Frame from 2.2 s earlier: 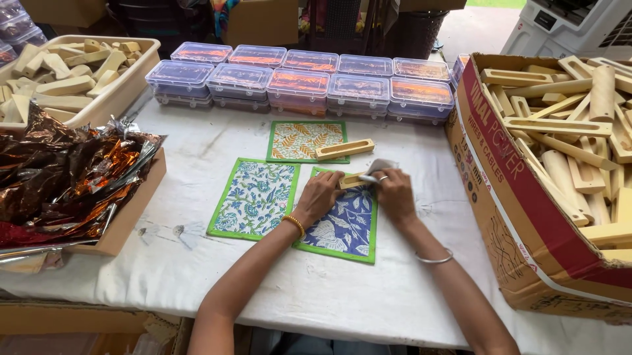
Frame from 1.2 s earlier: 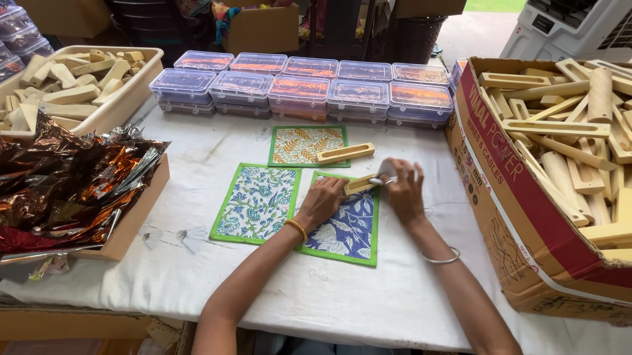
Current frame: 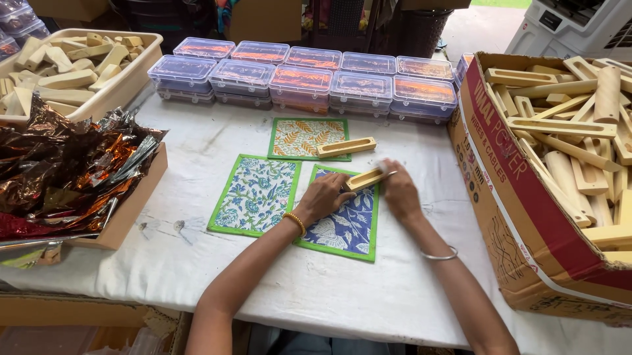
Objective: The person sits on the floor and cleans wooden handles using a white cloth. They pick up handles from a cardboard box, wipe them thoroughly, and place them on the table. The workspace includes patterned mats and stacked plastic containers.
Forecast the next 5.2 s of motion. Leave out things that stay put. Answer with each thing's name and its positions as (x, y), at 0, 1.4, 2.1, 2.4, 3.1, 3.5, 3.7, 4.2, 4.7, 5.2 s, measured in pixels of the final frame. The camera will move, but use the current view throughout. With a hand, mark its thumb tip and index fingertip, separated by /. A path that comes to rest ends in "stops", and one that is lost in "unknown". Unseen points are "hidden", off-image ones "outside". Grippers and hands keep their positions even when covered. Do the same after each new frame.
slotted wooden handle: (366, 178) (368, 180) (368, 180) (376, 178) (385, 177) (366, 180) (363, 181) (367, 179) (360, 182) (388, 173)
white cloth: (386, 168) (386, 172) (383, 172) (339, 182) (349, 179) (385, 173) (375, 173) (392, 171) (374, 174) (359, 175)
left hand: (353, 197)/(347, 180) (345, 196)/(345, 177) (344, 195)/(343, 173) (340, 194)/(341, 168) (345, 195)/(343, 169) (345, 196)/(344, 170) (346, 195)/(344, 169) (347, 195)/(345, 172) (348, 193)/(347, 169) (348, 187)/(337, 185)
right hand: (392, 173)/(391, 165) (381, 178)/(384, 163) (380, 178)/(378, 164) (346, 193)/(340, 176) (355, 186)/(349, 172) (381, 178)/(375, 167) (375, 177)/(371, 166) (387, 173)/(383, 163) (367, 180)/(362, 168) (359, 181)/(355, 169)

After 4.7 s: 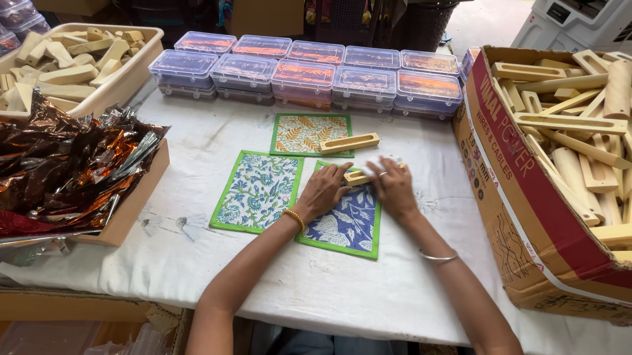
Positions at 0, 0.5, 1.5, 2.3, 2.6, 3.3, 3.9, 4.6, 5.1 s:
slotted wooden handle: (361, 177) (390, 169) (360, 178) (366, 176) (387, 169) (355, 180) (363, 179) stops
white cloth: (376, 170) (361, 170) (367, 171) (385, 166) (355, 174) (364, 172) (379, 167) (370, 170) (376, 166)
left hand: (349, 189)/(348, 165) (350, 183)/(338, 181) (349, 184)/(342, 179) (348, 181)/(341, 184) (348, 179)/(342, 184) (352, 193)/(347, 176) (345, 189)/(350, 165) stops
right hand: (368, 176)/(364, 164) (361, 177)/(357, 165) (369, 178)/(357, 165) (391, 174)/(379, 159) (363, 181)/(355, 168) (365, 179)/(362, 164) (381, 176)/(377, 164) (372, 176)/(367, 165) (377, 171)/(372, 160)

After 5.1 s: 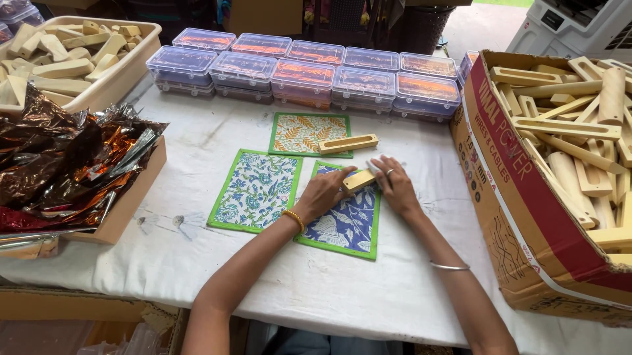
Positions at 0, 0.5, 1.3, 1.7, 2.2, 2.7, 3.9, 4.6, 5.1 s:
slotted wooden handle: (361, 178) (383, 164) (386, 172) (366, 178) (361, 183) (359, 179) (365, 151) (385, 158) (378, 183)
white cloth: (374, 168) (358, 172) (348, 178) (389, 164) (382, 166) (385, 164) (353, 179) (369, 178) (411, 170)
left hand: (353, 195)/(353, 167) (353, 191)/(345, 180) (354, 195)/(342, 188) (352, 192)/(342, 189) (355, 191)/(346, 186) (350, 188)/(344, 184) (353, 180)/(353, 198) (366, 194)/(360, 206) (360, 186)/(356, 208)
right hand: (375, 172)/(370, 161) (360, 179)/(356, 163) (354, 185)/(349, 170) (391, 169)/(388, 158) (390, 165)/(384, 156) (396, 164)/(388, 161) (371, 172)/(351, 175) (381, 164)/(369, 164) (424, 149)/(415, 153)

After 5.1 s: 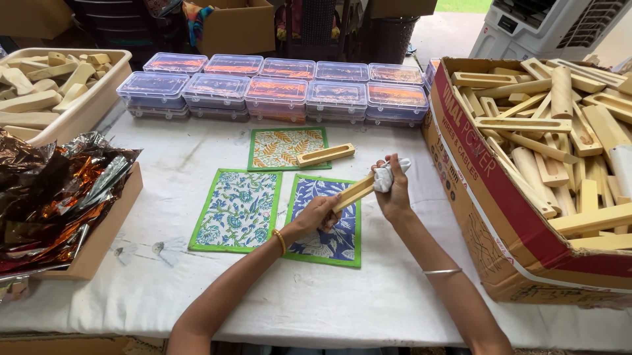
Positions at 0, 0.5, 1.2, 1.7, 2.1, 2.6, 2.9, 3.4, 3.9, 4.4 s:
slotted wooden handle: (355, 191) (362, 170) (362, 170) (368, 181) (343, 181) (339, 198) (339, 196) (336, 190) stops
white cloth: (386, 176) (349, 192) (348, 199) (363, 192) (361, 189) (351, 196) (361, 191) (368, 186) stops
left hand: (339, 195)/(338, 217) (343, 202)/(342, 215) (343, 205)/(343, 218) (351, 213)/(350, 223) (333, 191)/(314, 163) (336, 197)/(331, 193) (336, 200)/(326, 193) (325, 193)/(318, 189) (331, 200)/(329, 204) (326, 199)/(319, 198)
right hand: (396, 154)/(388, 159) (351, 179)/(344, 182) (343, 179)/(345, 177) (363, 169)/(360, 172) (345, 192)/(353, 184) (342, 197)/(346, 187) (356, 189)/(357, 183) (350, 197)/(362, 183) (358, 178)/(367, 168) (364, 168)/(363, 177)

